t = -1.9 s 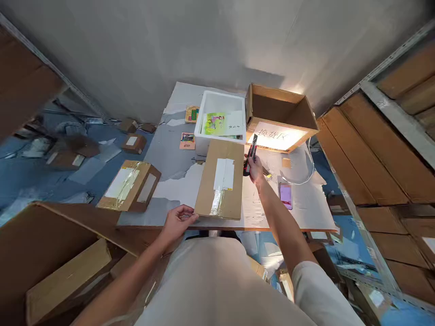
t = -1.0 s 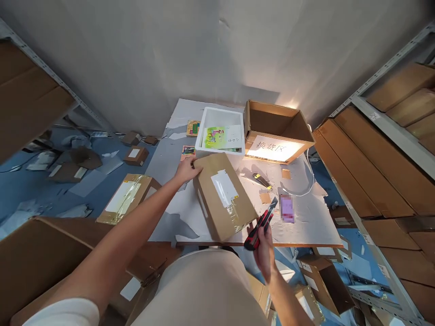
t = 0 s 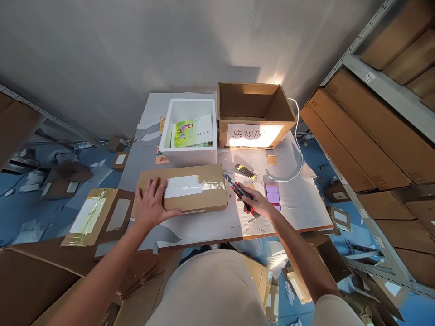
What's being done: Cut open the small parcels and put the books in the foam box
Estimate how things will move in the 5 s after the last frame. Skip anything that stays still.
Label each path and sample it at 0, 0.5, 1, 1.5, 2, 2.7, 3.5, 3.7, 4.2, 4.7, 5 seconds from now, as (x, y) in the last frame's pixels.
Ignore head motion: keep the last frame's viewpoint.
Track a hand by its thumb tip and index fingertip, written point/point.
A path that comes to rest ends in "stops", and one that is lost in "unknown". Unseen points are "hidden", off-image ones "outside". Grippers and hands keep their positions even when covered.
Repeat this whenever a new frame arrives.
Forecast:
long taped cardboard parcel: (182, 191) (181, 191) (181, 191) (189, 213) (190, 212) (188, 212) (188, 189) (186, 191) (186, 190) stops
red and black utility knife: (240, 195) (248, 201) (233, 194) (236, 199) (239, 208) (241, 223) (231, 158) (187, 174) (158, 188) (215, 180) (247, 179)
left hand: (181, 209)/(167, 180) (183, 212)/(169, 181) (155, 213)/(146, 202) (154, 203)/(154, 214) (153, 225)/(160, 218) (153, 247)/(153, 243) (167, 204)/(167, 194) (166, 205)/(168, 195) (165, 206)/(167, 195) (167, 205)/(169, 194) (167, 203)/(169, 193)
right hand: (242, 196)/(237, 183) (248, 206)/(235, 196) (225, 206)/(231, 195) (227, 198)/(235, 202) (230, 215)/(235, 210) (230, 231)/(240, 227) (227, 165)/(233, 162) (195, 178)/(186, 168) (174, 185)/(155, 188) (223, 180)/(210, 180) (264, 185)/(248, 176)

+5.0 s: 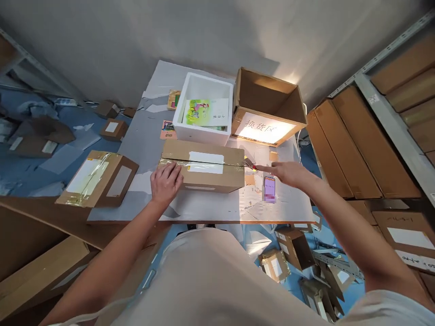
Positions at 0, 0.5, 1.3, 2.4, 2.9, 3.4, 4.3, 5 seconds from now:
long taped cardboard parcel: (202, 167) (203, 169) (204, 166) (202, 174) (207, 175) (207, 176) (193, 171) (191, 174)
red and black utility knife: (260, 168) (259, 180) (263, 186) (244, 155) (239, 182) (234, 218) (248, 181) (253, 185)
left hand: (180, 177)/(182, 168) (208, 191)/(197, 163) (216, 188)/(201, 160) (163, 179)/(164, 186) (185, 193)/(180, 181) unknown
right hand: (275, 175)/(261, 166) (262, 183)/(259, 172) (260, 187)/(252, 175) (242, 155)/(243, 156) (237, 183)/(236, 181) (235, 218)/(237, 209) (248, 182)/(248, 168) (253, 185)/(246, 171)

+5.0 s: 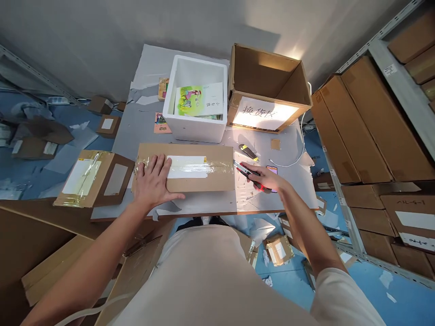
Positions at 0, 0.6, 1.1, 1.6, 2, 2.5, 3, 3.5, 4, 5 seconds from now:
long taped cardboard parcel: (185, 168) (184, 167) (185, 168) (187, 166) (183, 170) (184, 163) (182, 173) (183, 178) (179, 177) (187, 183)
red and black utility knife: (252, 177) (277, 184) (241, 182) (238, 191) stops
left hand: (187, 194)/(171, 159) (185, 187)/(168, 157) (181, 185)/(172, 159) (178, 188)/(174, 168) (180, 187)/(177, 175) (165, 189)/(162, 162) (160, 221)/(161, 211) (168, 205)/(160, 172) (159, 203)/(130, 162) (168, 214)/(129, 184)
right hand: (251, 177)/(244, 162) (274, 183)/(268, 172) (239, 179)/(238, 180) (239, 159)/(243, 148) (204, 165)/(204, 147) (221, 142)/(211, 129) (209, 179)/(209, 154) (209, 178)/(211, 156) (240, 177)/(240, 140) (162, 203)/(162, 191)

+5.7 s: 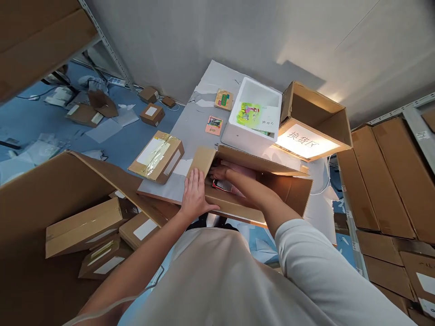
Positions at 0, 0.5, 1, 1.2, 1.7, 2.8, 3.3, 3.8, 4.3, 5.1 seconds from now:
long taped cardboard parcel: (251, 186) (243, 175) (255, 153) (267, 162) (273, 185) stops
red paperback book: (243, 173) (249, 169) (360, 139) (338, 138) (287, 149) (297, 155) (310, 153) (298, 164) (288, 144) (276, 141)
white foam wrapping sheet: (238, 172) (238, 167) (315, 139) (316, 143) (282, 130) (273, 147) (190, 100) (190, 153) stops
left hand: (219, 206)/(202, 171) (225, 193)/(204, 159) (241, 169)/(220, 136) (260, 166)/(243, 127) (274, 160)/(261, 137) (248, 164)/(241, 150) (182, 133)/(176, 130) (183, 136)/(165, 124) (268, 172)/(257, 152) (258, 173)/(270, 166)

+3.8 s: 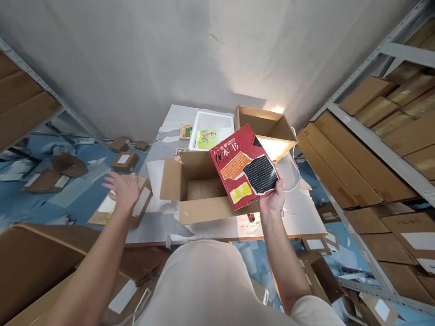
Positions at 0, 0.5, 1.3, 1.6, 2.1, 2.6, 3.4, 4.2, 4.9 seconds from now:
red paperback book: (245, 168) (226, 154) (213, 156) (220, 162) (225, 167) (204, 166) (219, 167) (216, 140) (215, 140)
white foam wrapping sheet: (155, 177) (155, 177) (155, 177) (155, 177) (155, 177) (155, 177) (155, 177) (155, 177) (159, 186)
left hand: (137, 173)/(119, 167) (205, 182)/(200, 168) (187, 185)/(209, 176) (199, 191)/(200, 186) (198, 188)/(201, 182) (213, 197)/(220, 189) (188, 182)/(194, 179) (175, 188)/(151, 174) (177, 207)/(171, 201)
right hand: (281, 177)/(273, 173) (268, 174)/(260, 164) (253, 130)/(251, 132) (257, 128)/(254, 133) (261, 128)/(254, 132) (241, 137)/(235, 136) (242, 137)/(238, 132) (234, 118)/(232, 120) unknown

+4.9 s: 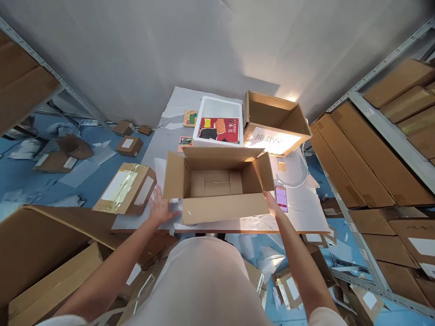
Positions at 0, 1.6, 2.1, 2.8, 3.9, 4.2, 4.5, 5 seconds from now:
long taped cardboard parcel: (217, 184) outside (287, 317) hidden hidden hidden hidden hidden
white foam wrapping sheet: (161, 183) (307, 272) (309, 288) hidden hidden hidden hidden hidden
small parcel with shiny yellow tape: (126, 189) (126, 189) (126, 189) (126, 189) (220, 194) (224, 196) (223, 198) (225, 199)
left hand: (180, 200)/(174, 194) (312, 308)/(317, 296) (287, 265)/(285, 255) (116, 224)/(109, 226) (205, 200)/(197, 190) (210, 204)/(202, 192) (208, 213)/(203, 199) (207, 198)/(207, 202)

